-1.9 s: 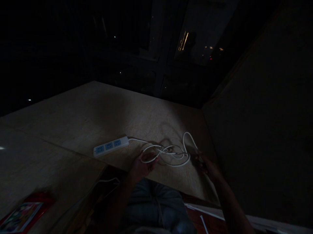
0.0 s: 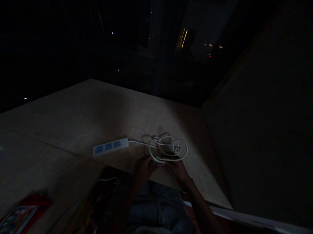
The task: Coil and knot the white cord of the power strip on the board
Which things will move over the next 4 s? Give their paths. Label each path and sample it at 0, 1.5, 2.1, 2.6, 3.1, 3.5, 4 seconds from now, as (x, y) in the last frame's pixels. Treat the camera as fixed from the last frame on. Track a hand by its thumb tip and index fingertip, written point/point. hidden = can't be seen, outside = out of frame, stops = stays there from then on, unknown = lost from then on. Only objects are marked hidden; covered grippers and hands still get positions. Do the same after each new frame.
white power strip with blue sockets and white cord: (111, 146) (121, 149) stops
right hand: (163, 164)/(162, 157) (181, 157)/(180, 153) (186, 185)/(187, 163) (198, 181)/(192, 175) (209, 174)/(204, 170) (211, 163)/(209, 158) (197, 153)/(193, 151)

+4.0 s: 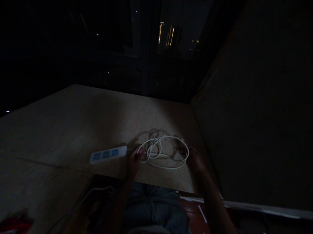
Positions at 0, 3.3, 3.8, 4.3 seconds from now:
white power strip with blue sockets and white cord: (109, 154) (183, 157) (195, 150) (185, 171)
left hand: (142, 151)/(142, 146) (96, 132)/(93, 133) (76, 140)/(74, 147) (108, 153)/(108, 148)
right hand: (186, 149)/(183, 148) (191, 130)/(191, 134) (204, 133)/(199, 135) (187, 136)/(187, 141)

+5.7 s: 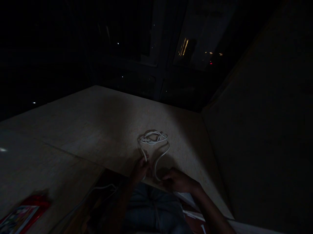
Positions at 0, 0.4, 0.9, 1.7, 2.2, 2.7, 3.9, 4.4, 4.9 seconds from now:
white power strip with blue sockets and white cord: (185, 196) (193, 201) (155, 141) (200, 180) (170, 155) (160, 161) (176, 161) (168, 161) (154, 160)
left hand: (153, 160)/(150, 156) (147, 159)/(145, 150) (162, 160)/(161, 160) (154, 154)/(162, 158) unknown
right hand: (160, 184)/(166, 192) (166, 184)/(169, 191) (159, 181)/(160, 189) (159, 181)/(161, 180) (148, 195)/(152, 185) (178, 165)/(168, 165) (199, 157)/(199, 163) (184, 148)/(181, 150) (169, 152)/(167, 151)

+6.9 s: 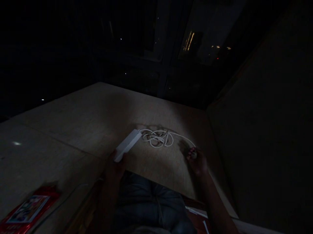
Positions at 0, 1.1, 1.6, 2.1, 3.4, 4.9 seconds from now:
white power strip with blue sockets and white cord: (128, 144) (136, 147) (132, 146) (123, 142) (119, 142) (119, 142)
left hand: (117, 152)/(117, 151) (133, 147)/(136, 151) (125, 149)/(123, 149) (123, 147)/(122, 147) (165, 159)/(167, 155) (162, 156)/(164, 156)
right hand: (195, 148)/(194, 149) (159, 143)/(157, 146) (147, 136)/(145, 137) unknown

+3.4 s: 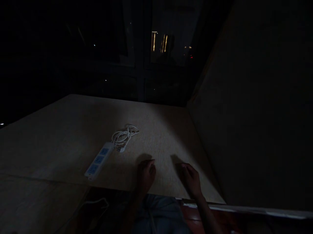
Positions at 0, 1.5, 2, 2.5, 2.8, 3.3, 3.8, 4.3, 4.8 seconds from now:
white power strip with blue sockets and white cord: (99, 160) (99, 160) (99, 160) (99, 160) (99, 160) (99, 160) (99, 160) (100, 160) (93, 162)
left hand: (153, 166)/(155, 161) (150, 164)/(152, 162) (149, 164)/(152, 162) (149, 165)/(153, 163) (149, 166)/(153, 163) (149, 167)/(152, 164) (148, 168)/(152, 165) (136, 166)/(139, 164) (134, 167)/(137, 164)
right hand: (182, 165)/(178, 166) (178, 168)/(173, 169) (178, 168)/(173, 169) (176, 169)/(173, 169) (177, 169)/(173, 169) (177, 169)/(174, 168) (164, 166)/(161, 167) (126, 145)/(130, 150) (140, 138)/(140, 141)

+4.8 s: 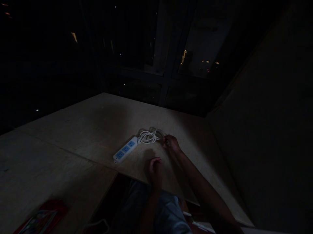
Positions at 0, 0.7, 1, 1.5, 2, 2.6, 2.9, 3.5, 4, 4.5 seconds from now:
white power strip with blue sockets and white cord: (126, 150) (134, 146) (136, 146) (136, 146) (137, 147) (139, 144) stops
left hand: (157, 162)/(159, 160) (154, 154)/(155, 147) (153, 154)/(153, 149) (155, 153)/(152, 148) (175, 158)/(173, 145) (165, 154)/(166, 152) (165, 154)/(165, 155) (167, 161)/(166, 154) stops
right hand: (165, 137)/(164, 140) (211, 156)/(209, 162) (230, 165)/(228, 168) (225, 174)/(218, 174) (203, 170)/(198, 163) (208, 162)/(209, 157) (203, 154)/(197, 153) (203, 154)/(202, 152) (198, 153)/(197, 150) (195, 160)/(198, 154)

